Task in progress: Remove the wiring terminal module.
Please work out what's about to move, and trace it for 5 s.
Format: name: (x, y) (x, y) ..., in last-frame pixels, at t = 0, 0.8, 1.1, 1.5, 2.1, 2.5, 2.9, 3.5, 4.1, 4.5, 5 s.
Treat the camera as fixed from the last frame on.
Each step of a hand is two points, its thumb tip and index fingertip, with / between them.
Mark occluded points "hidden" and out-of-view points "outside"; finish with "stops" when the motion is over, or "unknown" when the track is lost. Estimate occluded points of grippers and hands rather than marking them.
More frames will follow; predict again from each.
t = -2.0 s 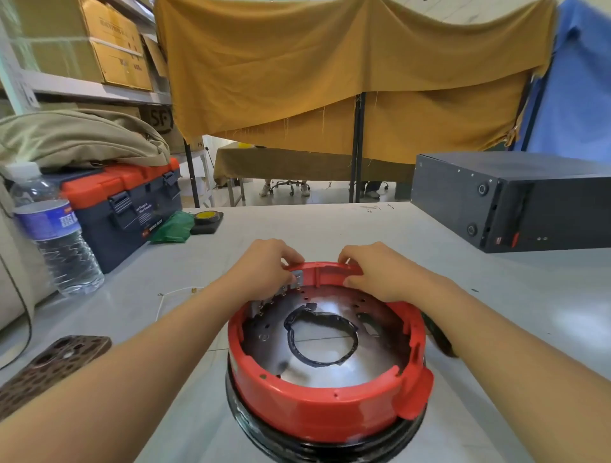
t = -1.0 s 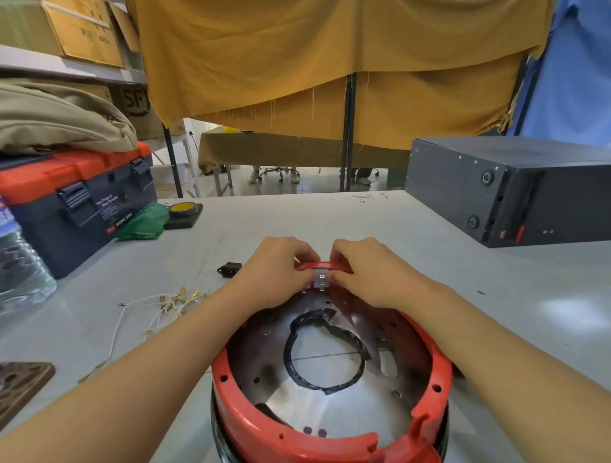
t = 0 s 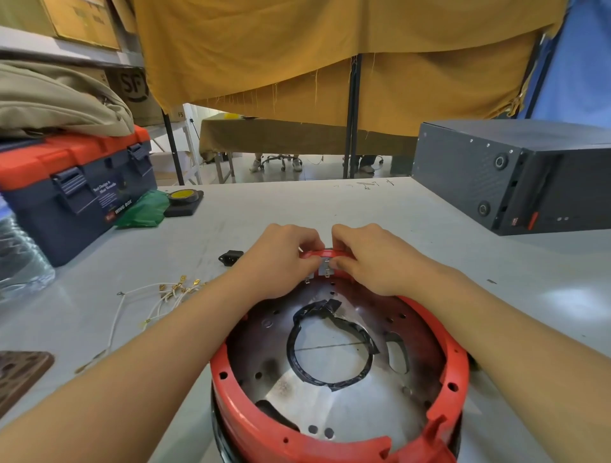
round red and black cooker base: (336, 363) (336, 363) (339, 365) (340, 365) (331, 361) (334, 359) (337, 360) (337, 359) (339, 359) (341, 357) (347, 355)
small gray terminal module: (326, 266) (326, 265) (326, 266) (327, 265) (326, 264) (325, 265) (325, 263) (324, 250) (313, 239) (301, 224) (259, 246)
left hand: (321, 250)/(326, 250) (324, 268)/(323, 252) (325, 266)/(322, 250) (325, 263)/(322, 250) (327, 265)/(323, 252) (326, 266)/(323, 251) (324, 260)/(322, 244) (331, 266)/(326, 246) (320, 240)/(312, 225) (309, 232)/(312, 213) (260, 255)/(270, 234)
right hand: (326, 258)/(338, 253) (327, 267)/(335, 257) (328, 268)/(340, 260) (329, 269)/(341, 261) (325, 265)/(340, 257) (328, 265)/(337, 260) (325, 260)/(337, 259) (328, 264)/(335, 260) (328, 261)/(309, 238) (325, 258)/(304, 225) (325, 265)/(313, 249)

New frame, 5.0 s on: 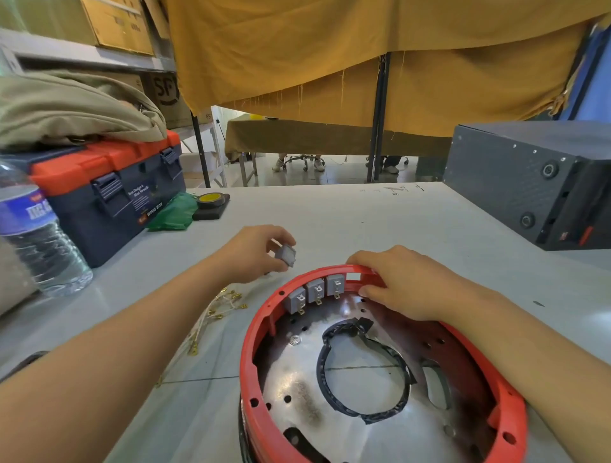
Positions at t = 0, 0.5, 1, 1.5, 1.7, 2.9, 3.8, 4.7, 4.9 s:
round red and black cooker base: (377, 377) (379, 376) (379, 376) (375, 377) (373, 376) (344, 363) stops
small gray terminal module: (285, 255) (281, 267) (275, 263) hidden hidden hidden hidden hidden hidden
small gray terminal module: (335, 284) (335, 284) (335, 284) (334, 283) (334, 283) (341, 274) stops
left hand: (287, 265)/(297, 244) (282, 272)/(290, 253) (279, 270)/(286, 242) (342, 282)/(338, 268) (339, 280)/(341, 267) (333, 262)/(332, 256) (337, 273)/(330, 256) (340, 271)/(344, 255) (339, 272)/(344, 255)
right hand: (355, 280)/(342, 262) (353, 285)/(353, 277) (352, 286)/(360, 280) (338, 276)/(335, 267) (334, 273)/(337, 265) (346, 261)/(361, 259) (345, 268)/(360, 259) stops

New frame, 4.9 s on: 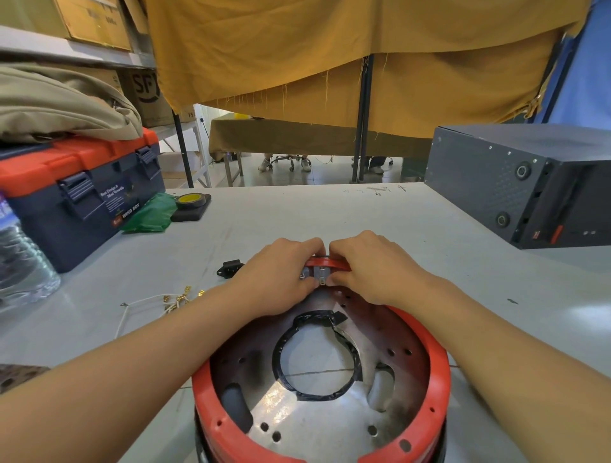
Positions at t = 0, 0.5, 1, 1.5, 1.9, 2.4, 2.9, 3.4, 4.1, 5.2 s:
round red and black cooker base: (321, 368) (324, 369) (322, 368) (324, 367) (325, 366) (331, 364) (336, 365) (330, 366) (342, 372) (340, 371)
small gray terminal module: (322, 274) (323, 271) (321, 254) (301, 239) (289, 228) (273, 250) (261, 263) hidden hidden hidden
small gray terminal module: (306, 272) (306, 272) (306, 272) (306, 272) (306, 272) (306, 272) (306, 272) (306, 272) (332, 279) (338, 278)
left hand: (319, 273)/(324, 256) (325, 271)/(323, 256) (319, 265)/(325, 241) (307, 242)/(301, 236) (298, 231)/(300, 217) (277, 259)/(279, 236) (260, 269)/(267, 249) (293, 250)/(294, 252) (321, 266)/(329, 261) (331, 266)/(329, 258)
right hand: (324, 272)/(338, 265) (324, 267)/(336, 265) (322, 269)/(333, 259) (317, 275)/(297, 225) (322, 269)/(307, 251) (321, 271)/(311, 257) (320, 273)/(312, 260) (313, 265)/(323, 266) (339, 271)/(338, 268) (338, 272)/(351, 262)

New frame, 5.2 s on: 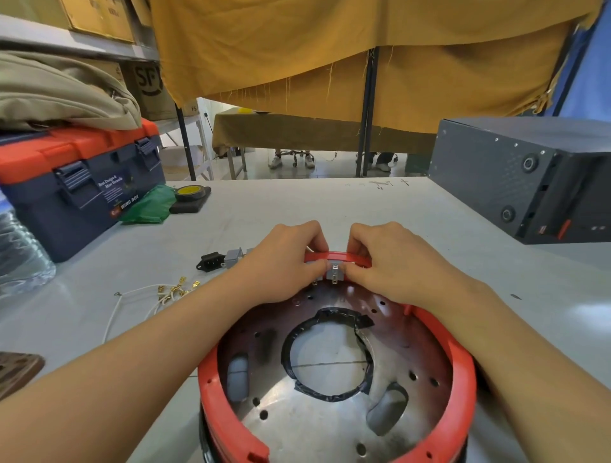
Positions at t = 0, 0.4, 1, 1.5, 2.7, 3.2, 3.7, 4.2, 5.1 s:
small gray terminal module: (335, 270) (336, 270) (335, 267) (336, 267) (336, 267) (338, 266) (333, 245) (304, 216) (226, 269)
left hand: (328, 257)/(326, 250) (332, 254)/(327, 250) (335, 265)/(336, 246) (336, 263)/(340, 254) (333, 264)/(336, 256) (331, 264)/(332, 260) (338, 249)/(338, 233) (308, 216)/(310, 206) (232, 274)/(227, 257)
right hand: (335, 264)/(349, 254) (339, 260)/(350, 253) (336, 265)/(350, 256) (334, 273)/(359, 268) (336, 271)/(358, 267) (336, 264)/(350, 264) (333, 267)/(341, 260) (351, 243)/(336, 244) (338, 257)/(326, 247)

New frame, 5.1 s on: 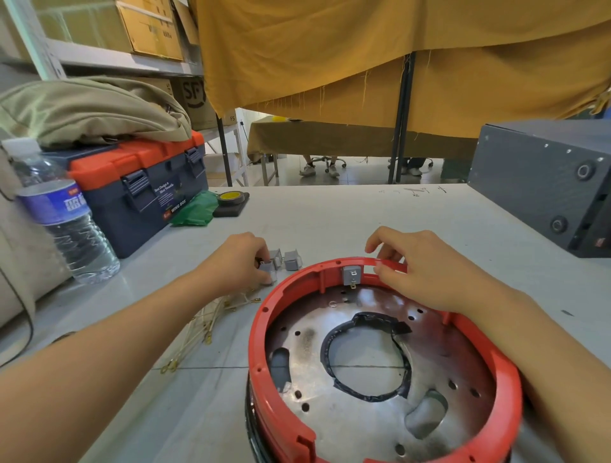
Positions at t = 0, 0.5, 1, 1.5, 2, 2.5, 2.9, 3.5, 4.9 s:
round red and black cooker base: (382, 367) (370, 367) (374, 376) (363, 366) stops
small gray terminal module: (352, 275) (352, 275) (373, 283) (377, 277) (375, 275) stops
left hand: (271, 275)/(267, 259) (344, 261)/(354, 253) (369, 269)/(376, 260) (373, 263)/(381, 257) (371, 259)/(380, 254) (371, 258)/(372, 254) (369, 258)/(369, 253) (371, 259)/(370, 256) (370, 271)/(367, 254)
right hand: (374, 263)/(363, 252) (379, 262)/(363, 258) (372, 271)/(385, 265) (374, 267)/(383, 257) (376, 259)/(381, 256) (376, 261)/(395, 261) (380, 261)/(397, 261) (379, 257)/(397, 260) (372, 274)/(390, 260)

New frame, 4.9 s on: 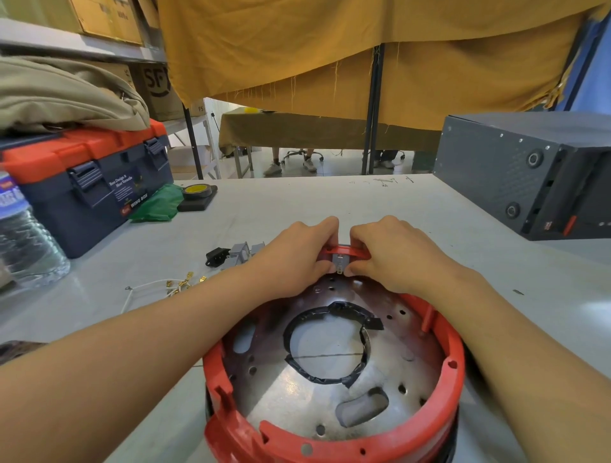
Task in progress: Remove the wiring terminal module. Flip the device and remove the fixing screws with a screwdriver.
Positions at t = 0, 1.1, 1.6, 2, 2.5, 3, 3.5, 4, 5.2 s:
round red and black cooker base: (333, 356) (332, 360) (330, 359) (329, 356) (331, 353) (336, 352) (343, 352) (340, 354) (347, 252)
small gray terminal module: (340, 261) (340, 261) (341, 257) (336, 239) (328, 231) (265, 226) (257, 258) hidden hidden
left hand: (336, 261)/(332, 244) (335, 259)/(334, 244) (333, 255)/(336, 237) (342, 250)/(347, 226) (330, 233)/(331, 221) (269, 232)/(274, 213) (258, 257)/(262, 252) (281, 240)/(274, 256) (251, 243)/(259, 234)
right hand: (338, 263)/(355, 248) (342, 262)/(356, 253) (343, 253)/(357, 252) (337, 252)/(345, 243) (332, 253)/(326, 233) (345, 247)/(330, 247) (344, 249)/(332, 250) (343, 253)/(332, 249) (429, 117)/(406, 161)

